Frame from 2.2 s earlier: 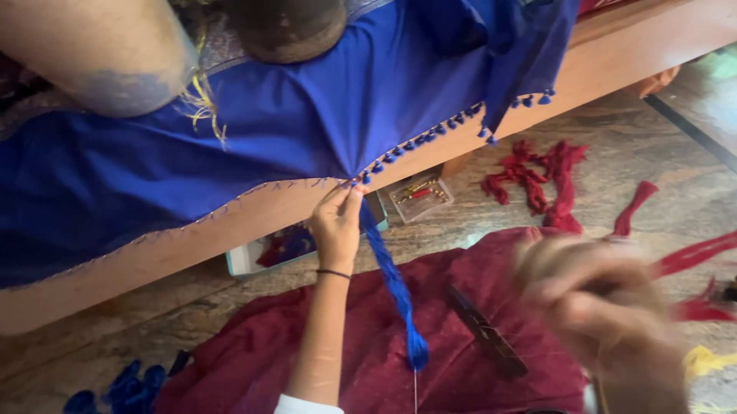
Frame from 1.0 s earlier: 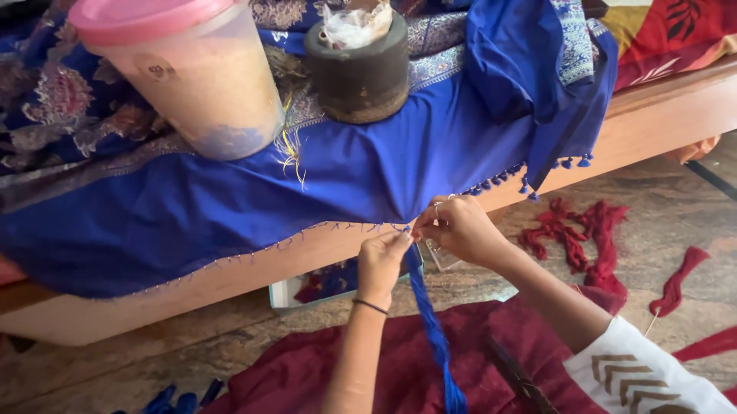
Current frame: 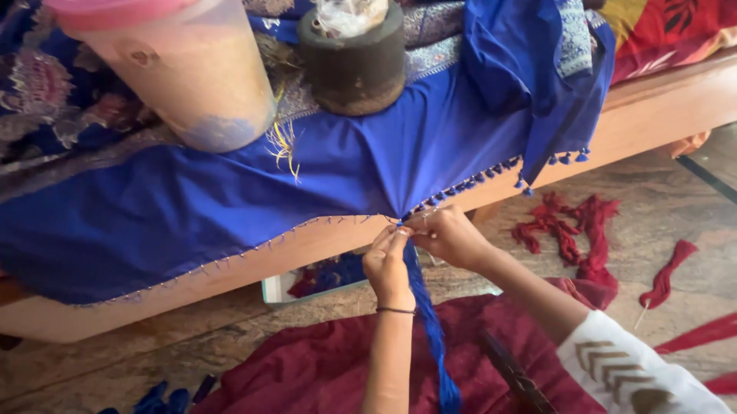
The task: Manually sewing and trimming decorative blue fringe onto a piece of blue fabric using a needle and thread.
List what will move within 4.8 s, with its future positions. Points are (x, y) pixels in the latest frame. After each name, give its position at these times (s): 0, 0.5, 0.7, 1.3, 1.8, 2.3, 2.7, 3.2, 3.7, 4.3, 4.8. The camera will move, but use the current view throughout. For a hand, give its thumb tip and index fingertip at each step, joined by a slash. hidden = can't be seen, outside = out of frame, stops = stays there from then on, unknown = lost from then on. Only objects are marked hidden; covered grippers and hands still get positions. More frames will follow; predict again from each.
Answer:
left hand: (402, 232)/(409, 229) (404, 231)/(407, 228) (404, 229)/(402, 227) (405, 230)/(406, 227) (404, 232)/(402, 228) (402, 236)/(401, 235) (407, 233)/(412, 236) (409, 235)/(406, 236) (408, 247)/(406, 231) (400, 238)/(397, 234) (400, 233)/(398, 233)
right hand: (409, 238)/(404, 228) (398, 218)/(383, 208) (389, 218)/(391, 214) (433, 229)/(427, 223) (386, 221)/(383, 217) (420, 237)/(416, 229) (429, 234)/(421, 226) (417, 230)/(411, 230) (412, 230)/(409, 230) (414, 234)/(413, 227) (407, 242)/(408, 231)

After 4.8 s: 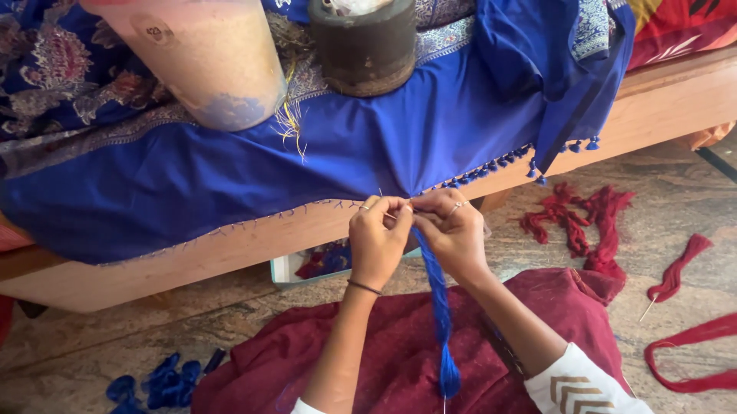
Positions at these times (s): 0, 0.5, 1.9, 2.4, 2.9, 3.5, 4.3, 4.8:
left hand: (408, 206)/(406, 206) (399, 205)/(396, 208) (403, 209)/(402, 203) (407, 207)/(407, 205) (408, 200)/(422, 206) (414, 188)/(420, 212) (413, 194)/(407, 201) (402, 207)/(404, 207)
right hand: (415, 215)/(416, 204) (424, 211)/(425, 209) (419, 205)/(415, 202) (420, 213)/(420, 208) (438, 192)/(435, 193) (433, 200)/(433, 199) unknown

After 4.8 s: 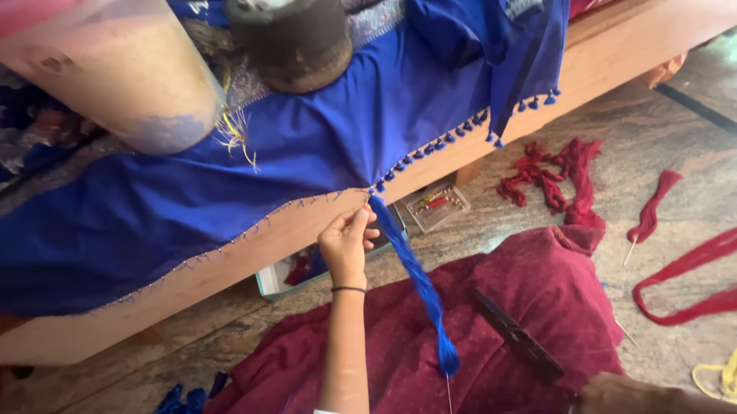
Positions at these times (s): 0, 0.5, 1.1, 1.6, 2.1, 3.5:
blue thread bundle with needle: (420, 282) (422, 285) (415, 295) stops
black-handled scissors: hidden (473, 278) (460, 270) (476, 277) (496, 255) (468, 206)
left hand: (364, 209)/(367, 208) (364, 211)/(369, 212) (364, 213)/(367, 214) (365, 214)/(357, 205) (370, 205)/(379, 202) (379, 213)/(388, 213)
right hand: outside (506, 309)/(512, 322) (484, 289)/(497, 308) (501, 300)/(509, 317) (520, 281)/(527, 287) (497, 238)/(509, 208)

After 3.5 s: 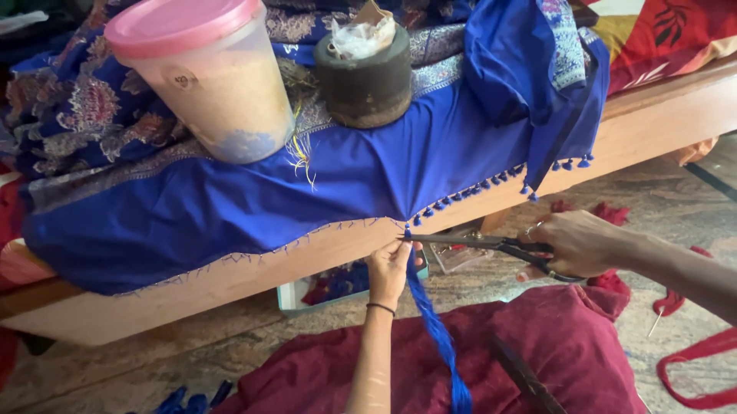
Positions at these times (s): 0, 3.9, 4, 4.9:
blue thread bundle with needle: (433, 322) (417, 371) stops
left hand: (408, 240)/(417, 241) (385, 217)/(384, 211) (384, 205)/(390, 199) (404, 226)/(410, 225)

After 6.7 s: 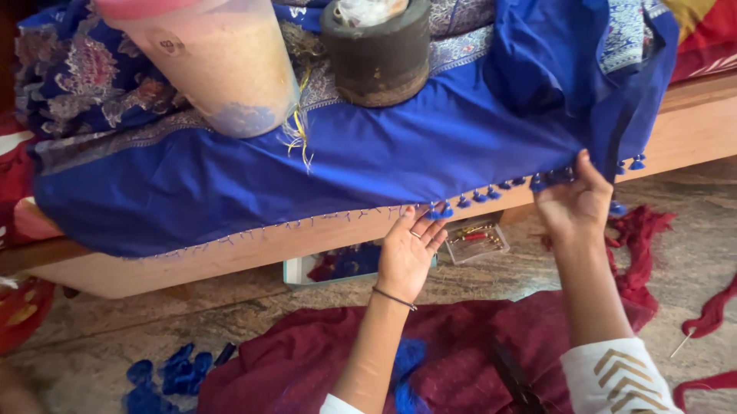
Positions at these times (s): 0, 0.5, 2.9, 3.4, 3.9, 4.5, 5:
blue thread bundle with needle: (405, 368) (405, 368) (405, 368) (421, 348) (414, 325) (409, 308) (614, 207)
dark comb: (516, 380) (516, 380) (516, 380) (516, 380) (516, 380) (516, 380) (529, 350)
blue fabric with tassels: (366, 155) (370, 146) (394, 121) stops
left hand: (408, 211)/(424, 208) (440, 196)/(442, 195) (406, 219)/(406, 217) (331, 352)/(336, 339) (375, 364)/(379, 347) (412, 272)/(421, 265) (614, 136)/(628, 149)
right hand: (585, 149)/(574, 137) (610, 138)/(605, 132) unknown

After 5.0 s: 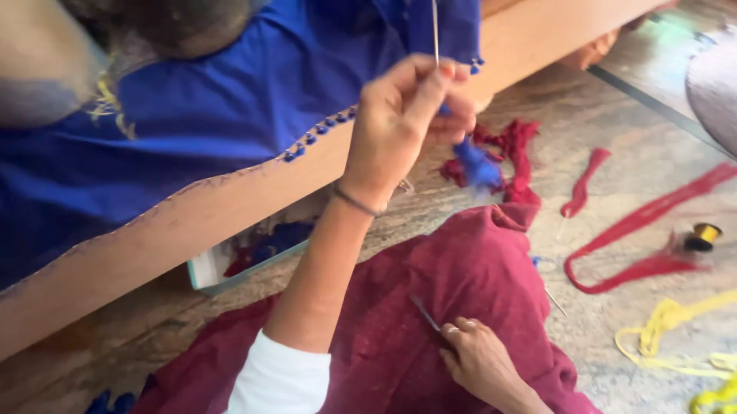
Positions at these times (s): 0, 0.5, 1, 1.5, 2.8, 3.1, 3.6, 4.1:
blue thread bundle with needle: (466, 152) (463, 270) (448, 306) (449, 296) (437, 286) (437, 291) (447, 291) (430, 298)
dark comb: (430, 319) (448, 277) (450, 291) (527, 253) (495, 235) (508, 237) (381, 321) hidden
left hand: (439, 80)/(459, 91) (403, 311)/(406, 298) (379, 350)/(378, 335) (369, 352)/(368, 339) (367, 345)/(367, 332) (362, 345)/(361, 332) (367, 314)/(371, 314) (339, 264)/(340, 255)
right hand: (443, 354)/(445, 337) (496, 306)/(478, 285) (504, 313)/(487, 292) (536, 260)/(534, 250) (530, 260)/(523, 242) (539, 272)/(535, 250) (431, 338)/(431, 320) (357, 263)/(357, 263)

